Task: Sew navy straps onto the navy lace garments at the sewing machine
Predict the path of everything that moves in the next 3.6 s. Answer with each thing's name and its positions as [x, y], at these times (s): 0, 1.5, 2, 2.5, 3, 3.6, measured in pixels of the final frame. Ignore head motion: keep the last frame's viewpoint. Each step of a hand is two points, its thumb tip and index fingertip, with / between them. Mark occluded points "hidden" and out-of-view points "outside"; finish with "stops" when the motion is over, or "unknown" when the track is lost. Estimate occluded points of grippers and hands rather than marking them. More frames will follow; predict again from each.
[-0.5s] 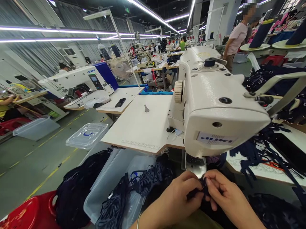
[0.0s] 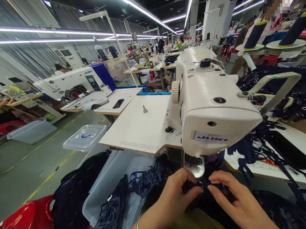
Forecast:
navy lace garment: [203, 205] [206, 208] [208, 208] [209, 207] [206, 208] [202, 196]
navy strap: [202, 183] [206, 187] [207, 184] [203, 180] [205, 184] [195, 164]
left hand: [200, 191]/[195, 187] [200, 190]/[197, 189] [203, 188]/[203, 185] [208, 189]/[203, 185] [201, 188]/[202, 188] [193, 186]/[203, 178]
right hand: [209, 185]/[207, 180] [207, 190]/[211, 196] [208, 184]/[209, 184] [207, 174]/[202, 173] [206, 184]/[208, 189] [200, 164]/[203, 163]

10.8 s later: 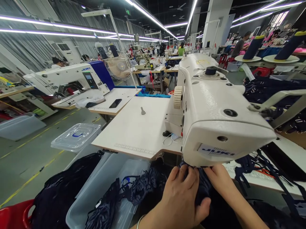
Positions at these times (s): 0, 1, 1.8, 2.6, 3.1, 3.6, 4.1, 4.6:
navy lace garment: [205, 190] [202, 192] [203, 189] [215, 197] [215, 211] [161, 184] [161, 181] [191, 203]
navy strap: hidden hidden hidden hidden hidden [223, 150] [224, 149] [213, 167]
left hand: [205, 197]/[200, 170] [195, 186]/[197, 171] [196, 188]/[195, 171] [206, 208]/[202, 181] [201, 191]/[199, 193] [195, 182]/[196, 175] [201, 186]/[201, 175] [195, 186]/[200, 180]
right hand: [202, 161]/[200, 165] [201, 162]/[198, 162] [204, 161]/[202, 155] [218, 173]/[216, 181] [228, 186]/[219, 185] [231, 144]/[230, 148] [230, 135]/[229, 136] [214, 164]/[216, 166]

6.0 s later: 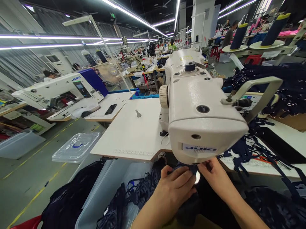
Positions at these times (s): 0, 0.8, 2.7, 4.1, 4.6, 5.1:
navy lace garment: [187, 205] [191, 204] [198, 196] [204, 191] [202, 201] [202, 199]
navy strap: [195, 167] [195, 167] [192, 167] [196, 168] [198, 174] hidden
left hand: [194, 187]/[197, 179] [198, 187]/[196, 175] [201, 190]/[193, 169] [201, 187]/[193, 167] [201, 187]/[196, 169] [204, 209]/[197, 219]
right hand: [197, 161]/[199, 159] [198, 159]/[195, 154] unknown

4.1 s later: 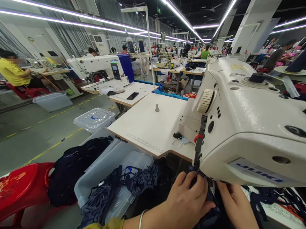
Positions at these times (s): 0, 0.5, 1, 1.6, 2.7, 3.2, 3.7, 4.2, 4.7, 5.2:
navy lace garment: [214, 211] [211, 220] [215, 219] [211, 212] [216, 208] [228, 214] [228, 219] [200, 185] [193, 176] [198, 181]
navy strap: [210, 183] [213, 190] hidden hidden hidden hidden hidden hidden hidden hidden
left hand: [215, 205]/[209, 181] [213, 205]/[212, 184] outside [203, 201]/[213, 190] [214, 197]/[210, 181] [221, 207]/[212, 183] [195, 199]/[194, 182] [197, 196]/[206, 190] [195, 194]/[205, 186] [195, 192]/[204, 184]

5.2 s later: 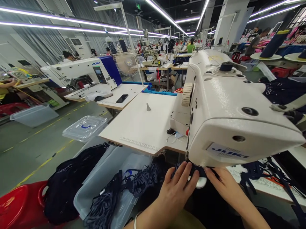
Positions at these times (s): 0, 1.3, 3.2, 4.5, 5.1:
navy lace garment: [191, 172] [192, 170] [240, 207] [197, 209] [204, 211]
navy strap: hidden hidden [138, 158] [197, 185] [205, 189]
left hand: [189, 182]/[197, 173] [186, 181]/[195, 173] [120, 155]/[116, 156] [193, 189]/[195, 183] [199, 196]/[198, 197]
right hand: [205, 167]/[197, 161] [204, 168]/[202, 175] [296, 185]/[295, 184] [204, 192]/[196, 179] [210, 188]/[205, 180]

